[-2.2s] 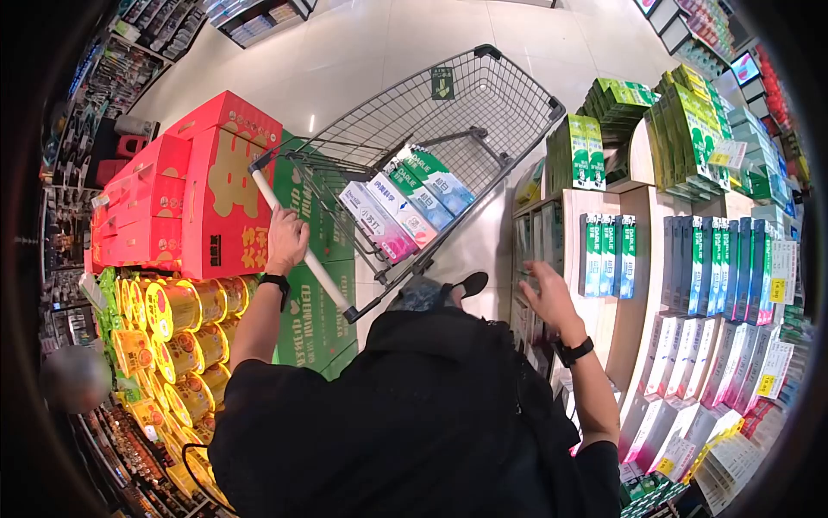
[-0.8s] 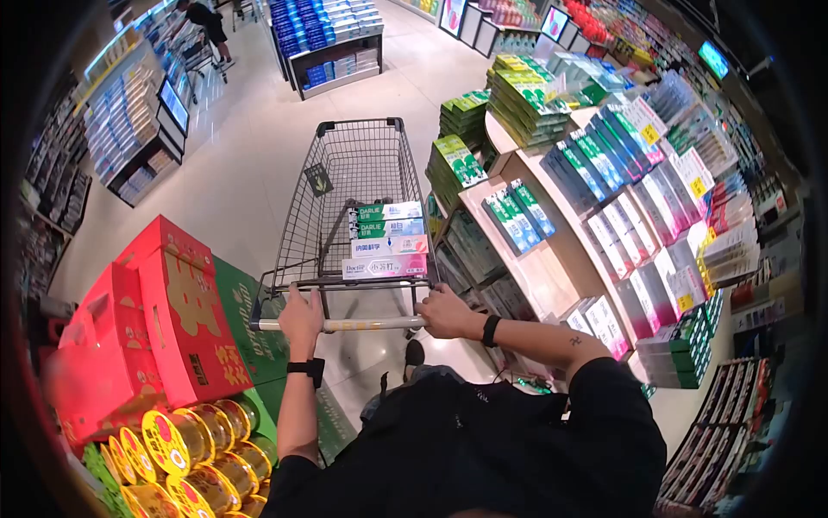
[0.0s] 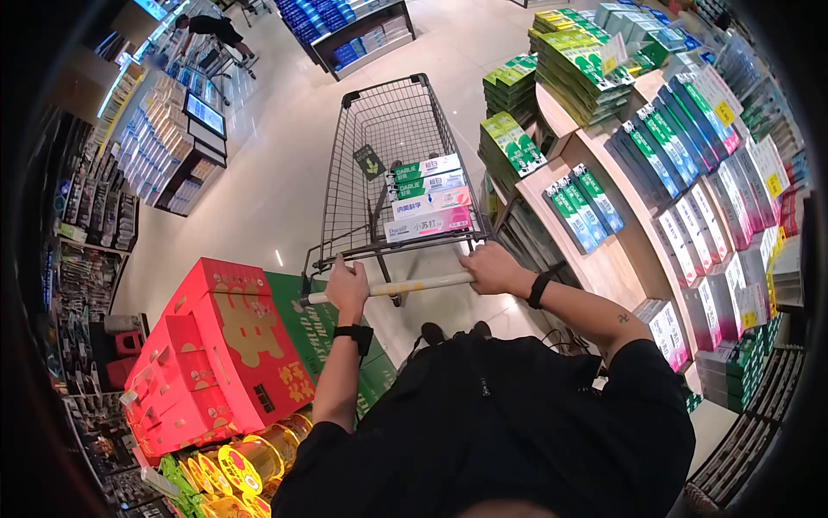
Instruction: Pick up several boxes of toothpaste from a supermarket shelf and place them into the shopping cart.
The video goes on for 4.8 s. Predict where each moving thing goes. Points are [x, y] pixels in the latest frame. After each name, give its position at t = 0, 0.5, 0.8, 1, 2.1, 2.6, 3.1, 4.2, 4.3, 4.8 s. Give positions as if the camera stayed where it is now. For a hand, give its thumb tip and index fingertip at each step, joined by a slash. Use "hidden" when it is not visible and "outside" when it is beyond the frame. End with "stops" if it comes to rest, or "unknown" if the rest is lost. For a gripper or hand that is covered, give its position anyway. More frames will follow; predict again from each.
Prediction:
metal shopping cart: [392, 181] [404, 142] [402, 118] [398, 114] [443, 66] [468, 50] [479, 38] [487, 34] [479, 30] [467, 33]
left hand: [356, 260]/[337, 252] [343, 188]/[327, 181] [330, 145]/[316, 139] [325, 133]/[314, 127] [355, 41]/[353, 35] [385, 14]/[386, 10] [407, 3]/[408, 3] outside outside outside
right hand: [475, 278]/[473, 267] [442, 214]/[448, 204] [414, 173]/[420, 165] [405, 164]/[412, 156] [385, 76]/[393, 75] [402, 47]/[411, 47] [408, 20]/[416, 23] outside [542, 4]/[559, 5] outside

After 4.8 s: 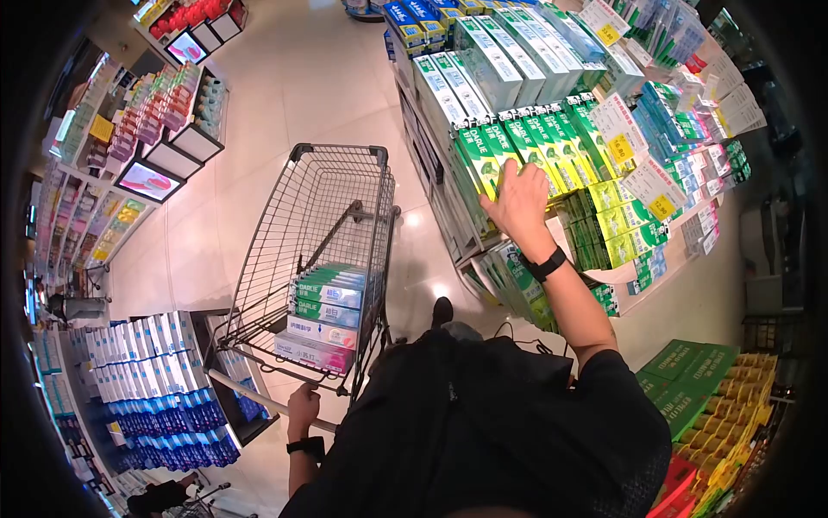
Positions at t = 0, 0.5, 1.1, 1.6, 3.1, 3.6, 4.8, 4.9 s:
metal shopping cart: [321, 265] [316, 248] stops
bunch of green-yellow toothpaste boxes: [492, 158] [490, 173] [360, 232] [322, 227] [346, 247] stops
bunch of green-yellow toothpaste boxes: [530, 150] [530, 150] [530, 150] [530, 150] [530, 150] [534, 146] [313, 212] [318, 226]
left hand: [314, 391]/[315, 385] [269, 255]/[271, 252] [348, 254]/[368, 203] [308, 242]/[315, 211] [344, 209]/[342, 204] [366, 226]/[365, 219] [305, 229]/[304, 194] [307, 243]/[309, 211]
right hand: [487, 194]/[510, 167] [499, 208]/[515, 180] [381, 252]/[366, 215] [419, 266]/[410, 225] [529, 163]/[553, 146] [525, 171]/[553, 153] [405, 218]/[398, 176] [415, 234]/[408, 194]

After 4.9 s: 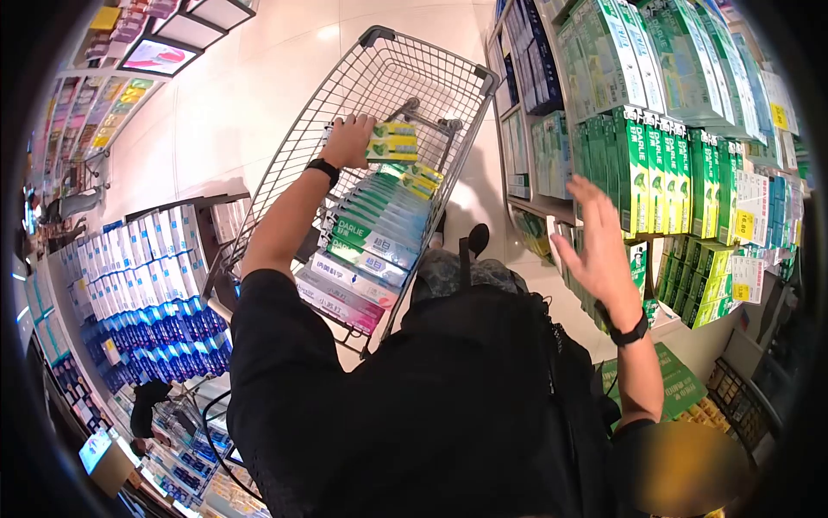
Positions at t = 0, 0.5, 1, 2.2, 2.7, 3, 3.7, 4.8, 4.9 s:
bunch of green-yellow toothpaste boxes: [382, 141] [413, 176] [411, 163] [413, 172] [408, 176] [407, 172] [404, 169] [419, 176] [419, 176]
left hand: [363, 160]/[372, 119] [396, 171]/[414, 149] [410, 171]/[423, 143] [396, 177]/[399, 137] [386, 166]/[372, 165] [380, 168]/[368, 164] [374, 155]/[369, 146] [605, 182]/[599, 140] [617, 181]/[605, 138]
right hand: [560, 233]/[573, 184] [552, 259]/[563, 218] [596, 218]/[605, 196] [572, 247]/[571, 225] [565, 248]/[562, 230] [562, 244]/[560, 227] [556, 235]/[555, 217] [634, 184]/[667, 178] [637, 186]/[671, 179]

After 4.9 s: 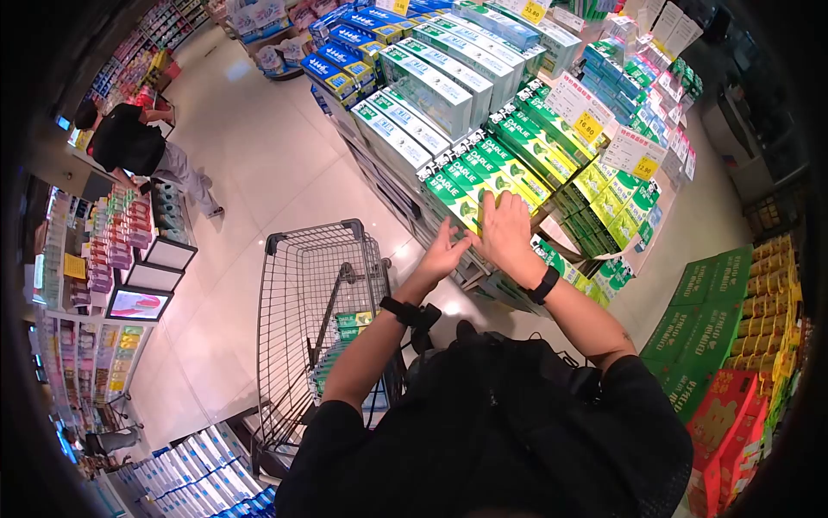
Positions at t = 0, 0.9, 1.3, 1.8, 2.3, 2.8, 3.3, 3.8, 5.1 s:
bunch of green-yellow toothpaste boxes: [489, 179] [480, 186] [472, 210] [441, 329] [328, 335] [371, 329] [376, 331] [368, 329] [355, 344]
bunch of green-yellow toothpaste boxes: hidden hidden hidden hidden hidden hidden [460, 218] [460, 218] [434, 308]
left hand: [468, 236]/[446, 213] [469, 239]/[465, 226] [456, 260]/[446, 249] [444, 349]/[436, 299] [316, 354]/[304, 323] [358, 340]/[356, 313] [374, 340]/[372, 318] [372, 319]/[372, 307] [441, 332]/[444, 275]
right hand: [472, 230]/[489, 198] [467, 241]/[487, 203] [475, 250]/[487, 219] [470, 339]/[449, 317] [458, 319]/[437, 284] [474, 319]/[459, 285] [472, 329]/[460, 298] [477, 296]/[472, 281] [462, 325]/[450, 297]

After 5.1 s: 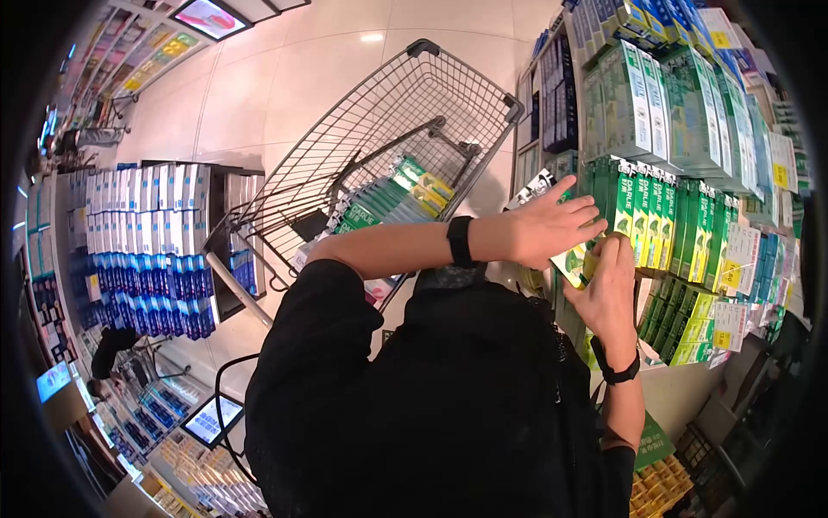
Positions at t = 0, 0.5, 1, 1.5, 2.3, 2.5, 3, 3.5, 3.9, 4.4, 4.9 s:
bunch of green-yellow toothpaste boxes: [561, 233] [412, 128] [429, 175] [436, 175] [427, 173] [427, 173] [427, 173] [427, 173] [427, 173] [427, 173] hidden
bunch of green-yellow toothpaste boxes: hidden hidden hidden hidden [658, 190] [658, 190] [658, 194] [635, 193] [574, 239] [421, 133] [426, 173]
left hand: [542, 257]/[598, 221] [391, 148]/[407, 110] [414, 176]/[437, 155] [429, 176]/[445, 164] [460, 152]/[460, 139] [478, 167]/[479, 150] [568, 196]/[577, 172] [582, 220]/[594, 182] [560, 251]/[610, 223] [404, 151]/[416, 106] [403, 179]/[431, 153]
right hand: [571, 272]/[596, 246] [570, 246]/[589, 204] [557, 249]/[572, 209] [565, 259]/[581, 224] [663, 201]/[690, 198] [617, 207]/[660, 202] [612, 207]/[651, 204] [597, 218]/[637, 205] [581, 278]/[604, 237] [575, 246]/[599, 199] [561, 258]/[580, 207]

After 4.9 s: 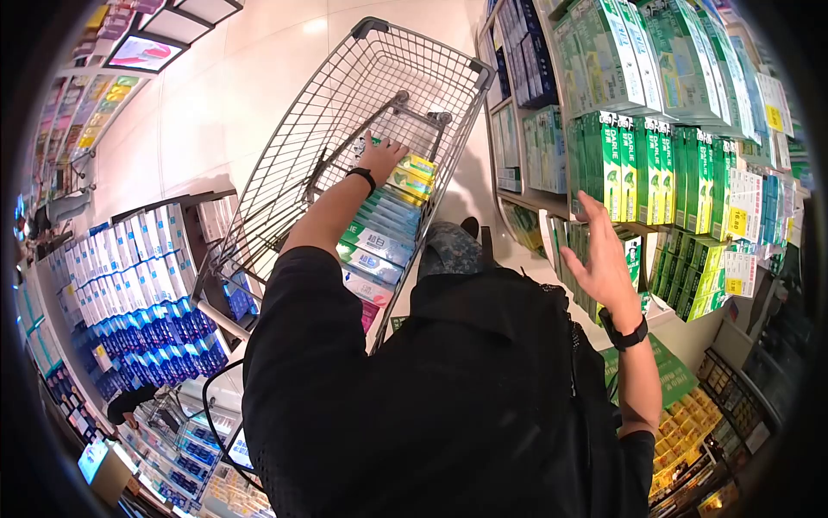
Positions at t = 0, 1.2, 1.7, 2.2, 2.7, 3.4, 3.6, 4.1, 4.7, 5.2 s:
bunch of green-yellow toothpaste boxes: hidden [682, 167] [684, 169] [668, 183] [564, 305] [394, 180] [405, 181] [410, 160] [430, 177] [430, 177]
left hand: [379, 178]/[403, 144] [471, 149]/[475, 127] [514, 175]/[520, 146] [582, 221]/[581, 183] [531, 249]/[579, 195] [363, 184]/[382, 147] [375, 188]/[395, 151] [398, 164]/[402, 135] [487, 168]/[485, 143] [508, 198]/[510, 173]
right hand: [568, 247]/[582, 191] [633, 173]/[666, 162] [638, 165]/[665, 166] [624, 177]/[658, 175] [567, 262]/[583, 208] [558, 255]/[565, 205] [565, 254]/[574, 205] [609, 196]/[628, 179] [596, 174]/[632, 172] [594, 172]/[634, 168]

